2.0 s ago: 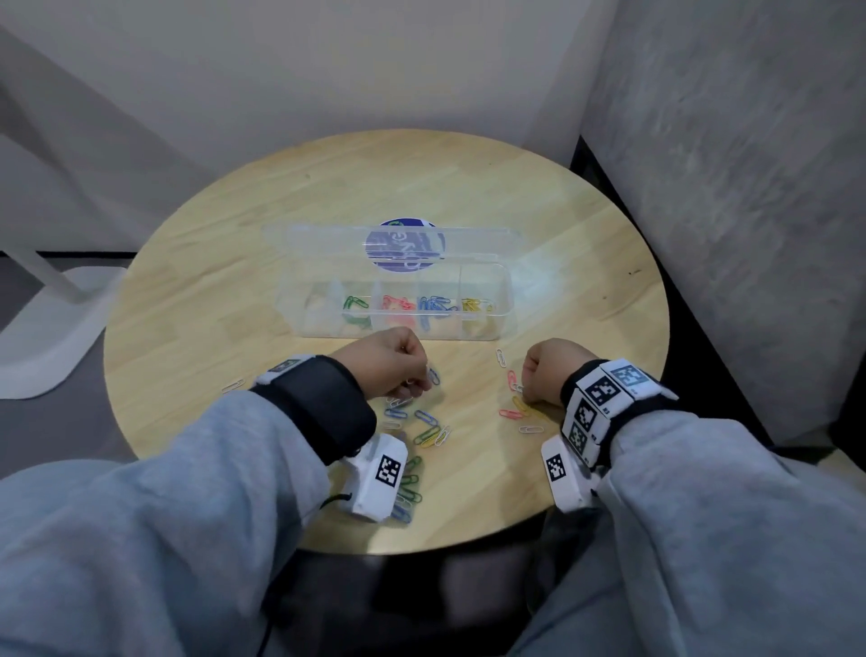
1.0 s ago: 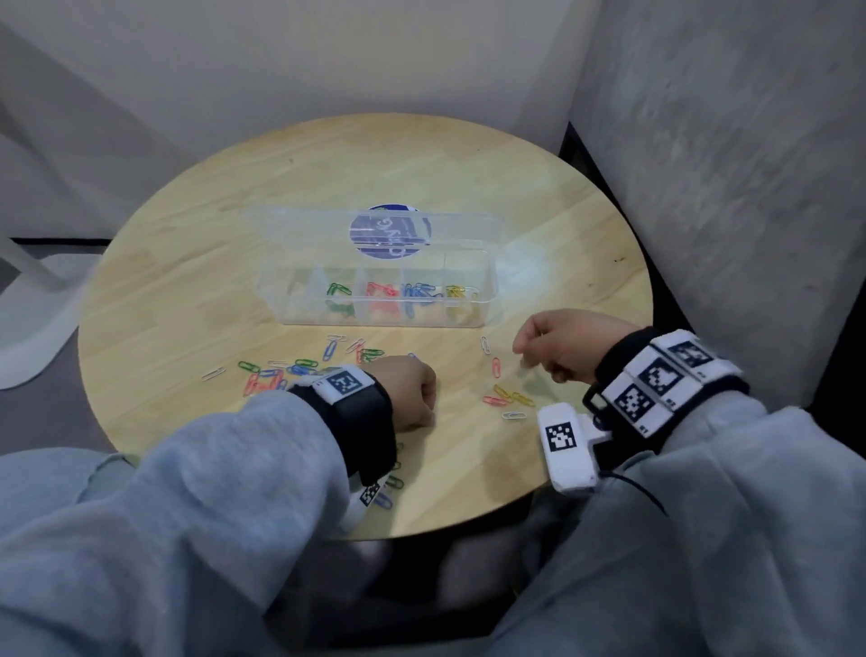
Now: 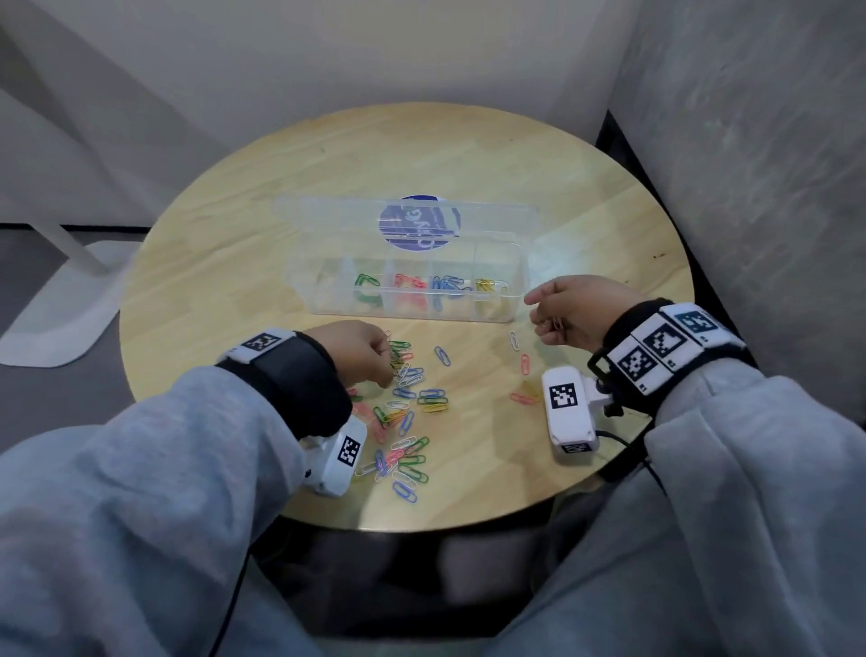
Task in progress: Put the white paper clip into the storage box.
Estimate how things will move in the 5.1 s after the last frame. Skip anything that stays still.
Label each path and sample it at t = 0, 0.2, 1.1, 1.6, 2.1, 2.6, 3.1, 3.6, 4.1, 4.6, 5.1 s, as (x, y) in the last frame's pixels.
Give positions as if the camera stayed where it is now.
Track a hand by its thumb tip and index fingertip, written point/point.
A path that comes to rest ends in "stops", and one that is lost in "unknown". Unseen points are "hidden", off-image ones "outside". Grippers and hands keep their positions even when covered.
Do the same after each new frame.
bunch of white paper clips: (370, 351) (369, 357) (368, 355) (367, 354) hidden hidden hidden (255, 272) (287, 254) (309, 281) (309, 281)
bunch of white paper clips: (555, 325) (549, 326) (516, 348) (497, 360) (425, 362) (445, 358) (451, 343) (458, 325) (328, 241) hidden hidden
left hand: (387, 383)/(382, 369) (395, 349)/(396, 334) (408, 386)/(402, 378) (395, 343)/(388, 337) (380, 357)/(375, 362) (389, 407)/(389, 400) (388, 402)/(381, 396) (266, 253)/(282, 240) (251, 192)/(292, 226) (274, 222)/(277, 239) (333, 365)/(340, 359)
right hand: (538, 315)/(532, 309) (542, 321)/(532, 318) (521, 356)/(531, 357) (481, 357)/(469, 356) (420, 382)/(406, 380) (441, 378)/(436, 370) (459, 372)/(461, 374) (454, 322)/(438, 319) (332, 243)/(307, 230) (385, 286)/(363, 283) (448, 361)/(439, 354)

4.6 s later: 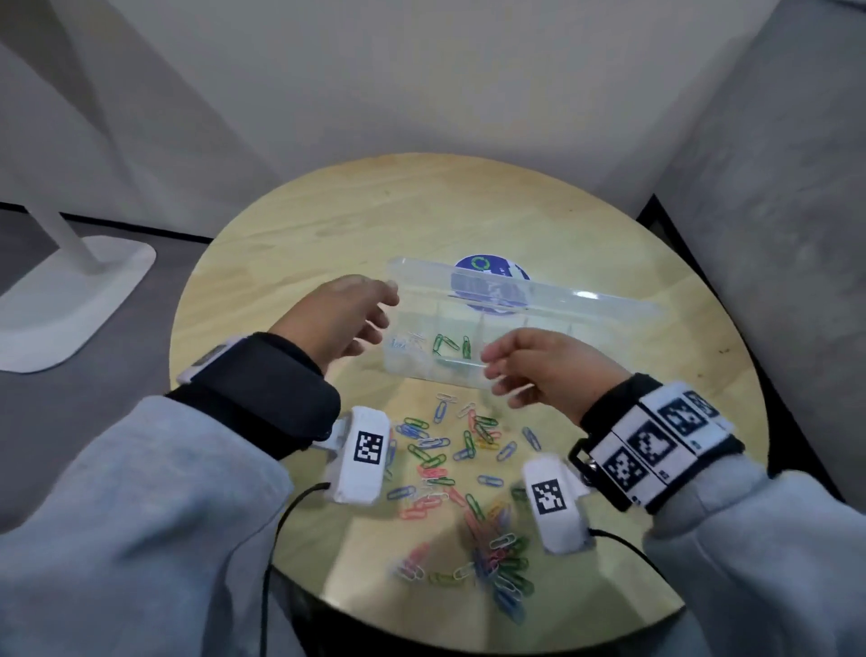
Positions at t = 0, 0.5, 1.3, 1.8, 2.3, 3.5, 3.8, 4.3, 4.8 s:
bunch of green paper clips: hidden hidden (485, 424) (509, 438) (526, 426) (500, 440) (494, 444) hidden hidden
left hand: (395, 285)/(397, 304) (428, 442)/(438, 436) (435, 436)/(449, 415) (444, 455)/(441, 448) (422, 389)/(422, 395) (349, 429)/(347, 429) (359, 415)/(365, 409) (351, 477)/(374, 473) (372, 466)/(384, 453)
right hand: (501, 366)/(486, 363) (547, 448)/(537, 440) (479, 432)/(480, 410) (489, 417)/(505, 421) (518, 408)/(523, 400) (473, 445)/(479, 442) (473, 432)/(481, 425) (459, 427)/(453, 428) (447, 451)/(442, 441)

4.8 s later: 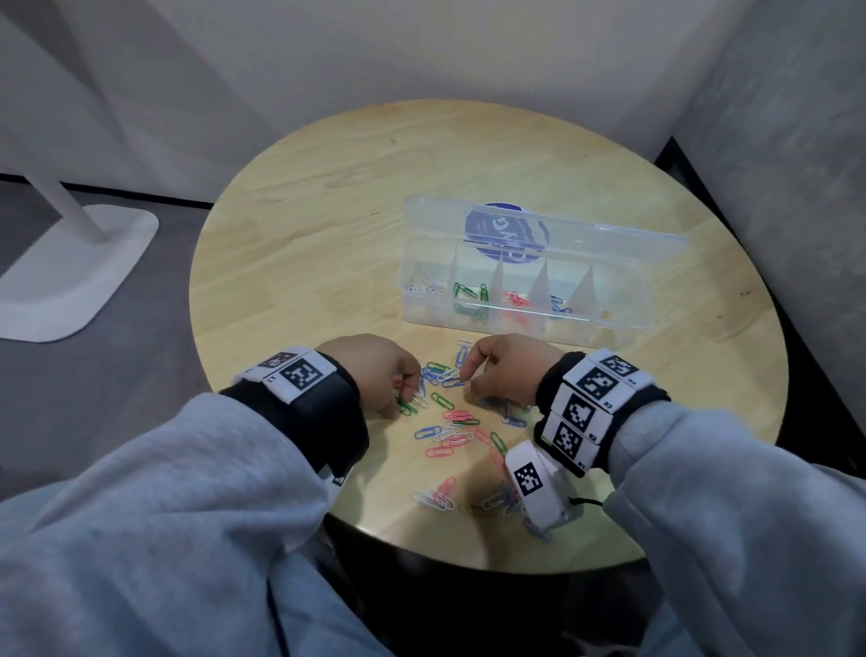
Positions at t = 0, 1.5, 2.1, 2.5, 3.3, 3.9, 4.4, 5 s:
bunch of green paper clips: hidden (362, 280) (444, 302) (473, 291) (473, 291) (473, 291) (473, 291) hidden
left hand: (398, 409)/(408, 396) (360, 258)/(358, 265) (443, 281)/(439, 290) (479, 246)/(486, 248) (339, 325)/(326, 326) (347, 381)/(336, 378) (363, 320)/(399, 322) (377, 401)/(377, 394)
right hand: (471, 393)/(466, 382) (443, 351)/(447, 355) (468, 341)/(481, 335) (493, 270)/(481, 252) (499, 335)/(471, 333) (490, 359)/(465, 348) (486, 370)/(492, 373) (480, 369)/(466, 362)

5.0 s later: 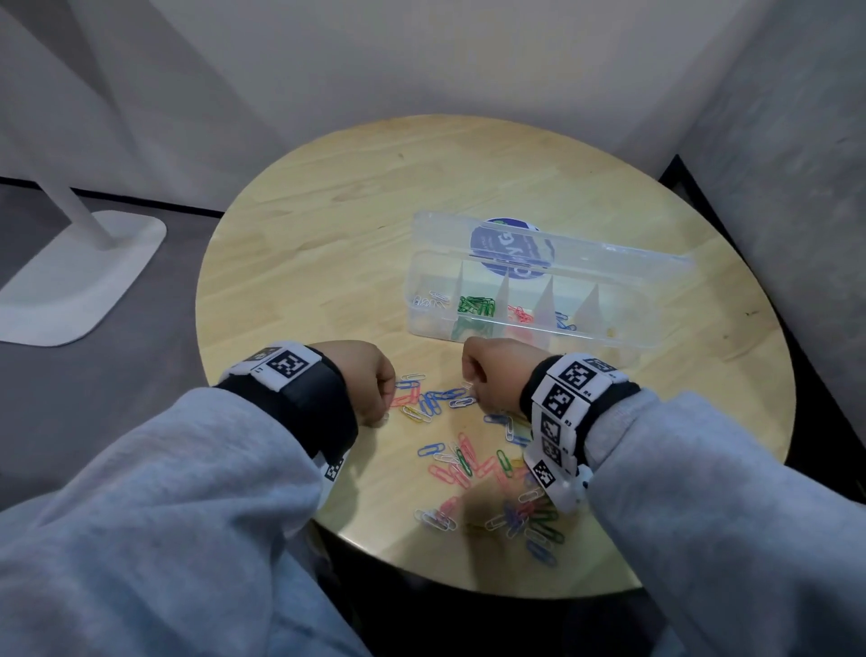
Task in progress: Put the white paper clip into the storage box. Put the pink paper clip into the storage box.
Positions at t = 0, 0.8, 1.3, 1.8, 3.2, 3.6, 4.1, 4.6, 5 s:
bunch of white paper clips: hidden hidden hidden hidden hidden hidden (440, 363) (401, 295) (411, 277)
bunch of white paper clips: hidden (482, 374) (482, 385) (493, 393) hidden hidden (517, 379) (513, 330) hidden
left hand: (381, 417)/(381, 410) (400, 360)/(393, 343) (422, 380)/(427, 364) (416, 395)/(404, 394) (417, 423)/(419, 411) (420, 418)/(418, 415) (435, 371)/(446, 354) (421, 264)/(426, 276) (404, 208)/(429, 256)
right hand: (484, 386)/(470, 379) (488, 379)/(478, 372) (461, 415)/(466, 401) (468, 422)/(483, 416) (510, 415)/(499, 402) (518, 417)/(524, 416) (527, 397)/(503, 383) (501, 319)/(492, 313) (458, 288)/(455, 262)

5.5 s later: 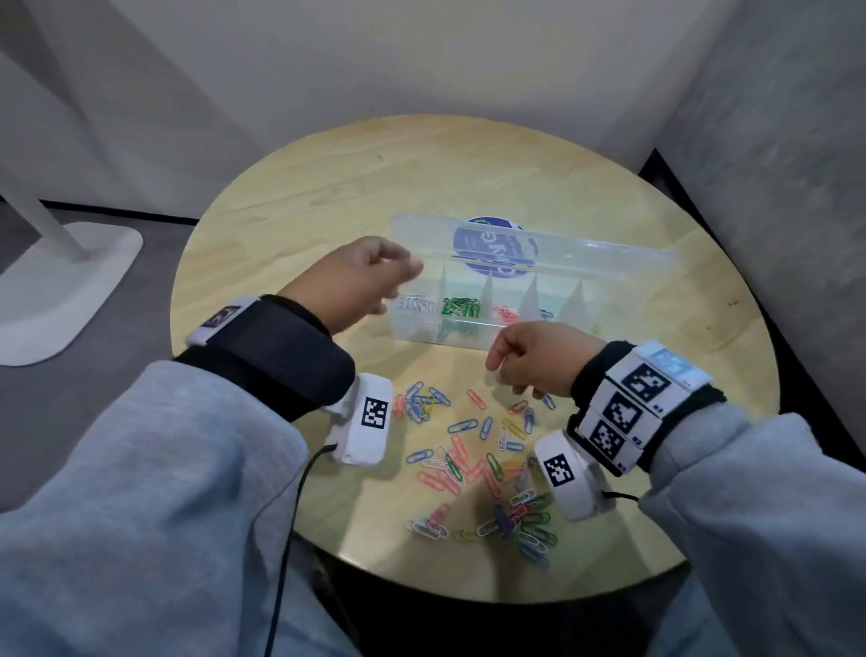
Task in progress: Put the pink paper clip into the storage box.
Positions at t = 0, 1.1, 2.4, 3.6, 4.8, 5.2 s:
bunch of pink paper clips: hidden hidden (373, 354) (399, 347) hidden hidden
bunch of pink paper clips: hidden hidden (482, 389) (537, 371) hidden (635, 416)
left hand: (426, 262)/(417, 266) (404, 416)/(387, 397) (380, 342)/(391, 335) (420, 350)/(408, 332) (500, 405)/(501, 401) (518, 468)/(517, 456)
right hand: (500, 376)/(489, 374) (512, 405)/(478, 387) (496, 392)/(484, 388) (531, 375)/(536, 364) (624, 407)/(640, 420) (640, 419)/(654, 426)

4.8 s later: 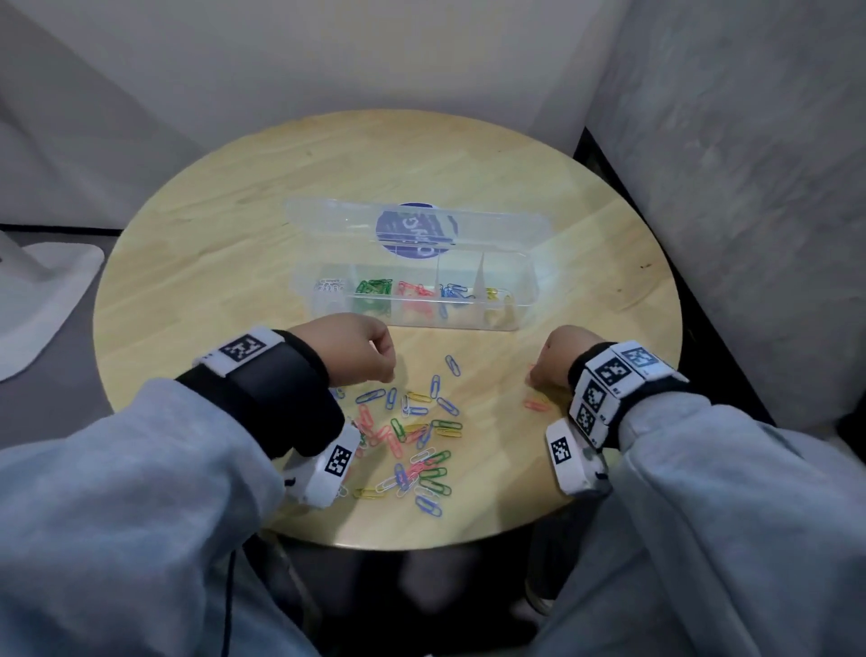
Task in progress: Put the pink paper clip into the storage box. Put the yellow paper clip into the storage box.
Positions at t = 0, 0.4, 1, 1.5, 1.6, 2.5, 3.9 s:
bunch of pink paper clips: hidden hidden hidden (368, 346) (366, 346) (362, 311) (415, 295)
bunch of pink paper clips: hidden (527, 372) (541, 379) (552, 385) (546, 381) (491, 342) hidden
left hand: (392, 370)/(392, 366) (417, 428)/(416, 417) (402, 395)/(399, 400) (388, 335)/(377, 340) (381, 331)/(375, 335) (351, 302)/(387, 286) (411, 385)/(423, 379)
right hand: (526, 367)/(545, 379) (533, 375)/(542, 379) (549, 390)/(554, 386) (553, 372)/(545, 379) (536, 364)/(545, 369) (489, 349)/(501, 346) (536, 398)/(532, 387)

